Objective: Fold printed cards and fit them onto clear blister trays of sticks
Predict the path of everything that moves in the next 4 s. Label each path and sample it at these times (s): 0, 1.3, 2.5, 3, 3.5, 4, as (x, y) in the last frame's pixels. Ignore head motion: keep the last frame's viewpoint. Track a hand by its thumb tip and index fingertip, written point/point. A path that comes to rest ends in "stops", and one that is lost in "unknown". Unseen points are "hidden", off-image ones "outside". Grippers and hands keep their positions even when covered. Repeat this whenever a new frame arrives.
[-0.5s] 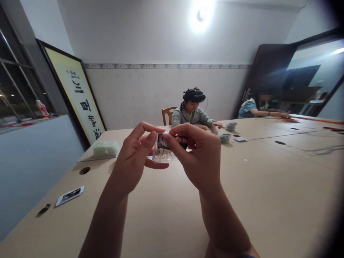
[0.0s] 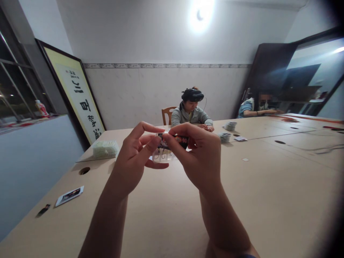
right hand: (165, 134)/(168, 141) (165, 134)/(168, 141) (165, 135)/(168, 141) (164, 135)/(168, 141) (162, 134)/(166, 138) (162, 133)/(171, 131)

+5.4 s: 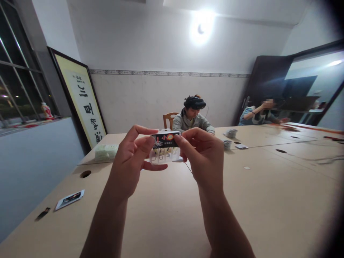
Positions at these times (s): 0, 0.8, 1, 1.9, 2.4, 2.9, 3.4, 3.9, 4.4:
right hand: (174, 135)/(180, 144) (172, 139)/(175, 149) (169, 139)/(172, 149) (170, 136)/(171, 147) (164, 142)/(165, 151) (168, 139)/(170, 149) (178, 132)/(181, 144) (179, 132)/(184, 146) (180, 132)/(185, 146)

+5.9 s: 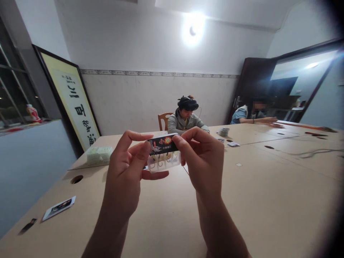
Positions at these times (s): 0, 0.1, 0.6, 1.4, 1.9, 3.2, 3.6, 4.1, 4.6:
black printed card: (163, 145) (163, 145) (164, 145) (159, 143) (152, 138) (157, 137) (160, 137) (162, 139) (165, 139)
clear plastic blister tray: (163, 154) (163, 154) (164, 155) (159, 149) (153, 146) (157, 145) (160, 147) (163, 149) (167, 149)
left hand: (157, 139)/(149, 142) (158, 140)/(150, 142) (157, 139)/(151, 141) (164, 137)/(148, 138) (156, 134)/(142, 134) (155, 141)/(148, 126) (153, 146)/(146, 125) (148, 144)/(147, 145) (149, 145)/(157, 146)
right hand: (174, 136)/(181, 150) (174, 136)/(182, 151) (176, 135)/(184, 150) (170, 132)/(172, 141) (162, 140)/(165, 136) (163, 142)/(164, 132) (166, 143)/(164, 130) (168, 143)/(165, 133) (171, 139)/(167, 134)

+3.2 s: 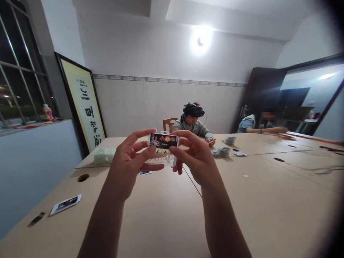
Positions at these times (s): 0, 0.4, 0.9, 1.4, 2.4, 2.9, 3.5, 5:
black printed card: (163, 141) (166, 142) (168, 144) (171, 144) (172, 146) (169, 141) (164, 145) (162, 147)
clear plastic blister tray: (163, 149) (165, 151) (168, 153) (172, 153) (172, 153) (169, 146) (164, 149) (163, 151)
left hand: (161, 145)/(155, 131) (159, 150)/(153, 129) (154, 148)/(153, 148) (154, 149)/(162, 150) (153, 147)/(160, 149) (156, 138)/(152, 147) (158, 142)/(153, 149) (157, 144)/(151, 150)
right hand: (168, 147)/(170, 138) (171, 148)/(170, 135) (173, 148)/(171, 138) (176, 144)/(172, 139) (165, 159)/(164, 140) (163, 153)/(164, 132) (159, 155)/(157, 136) (161, 154)/(154, 140)

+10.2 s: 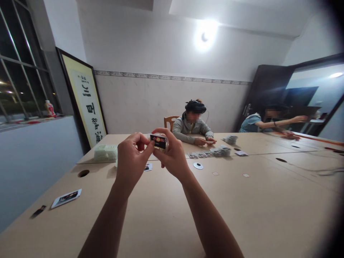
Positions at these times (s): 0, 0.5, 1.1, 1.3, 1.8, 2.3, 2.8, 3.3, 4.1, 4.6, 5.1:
left hand: (152, 142)/(148, 149) (154, 143)/(148, 150) (155, 142)/(149, 147) (153, 140)/(147, 145) (161, 141)/(145, 145) (161, 140)/(143, 134) (158, 141)/(148, 134) (158, 137)/(147, 132) (155, 138)/(148, 137) (154, 138)/(147, 138) (151, 140)/(146, 140)
right hand: (153, 150)/(152, 136) (152, 151)/(150, 137) (155, 150)/(153, 136) (153, 149)/(155, 134) (154, 152)/(155, 132) (154, 152)/(158, 126) (151, 150)/(159, 126) (150, 151)/(156, 128) (150, 154)/(156, 129) (149, 155)/(153, 131) (148, 157)/(153, 132)

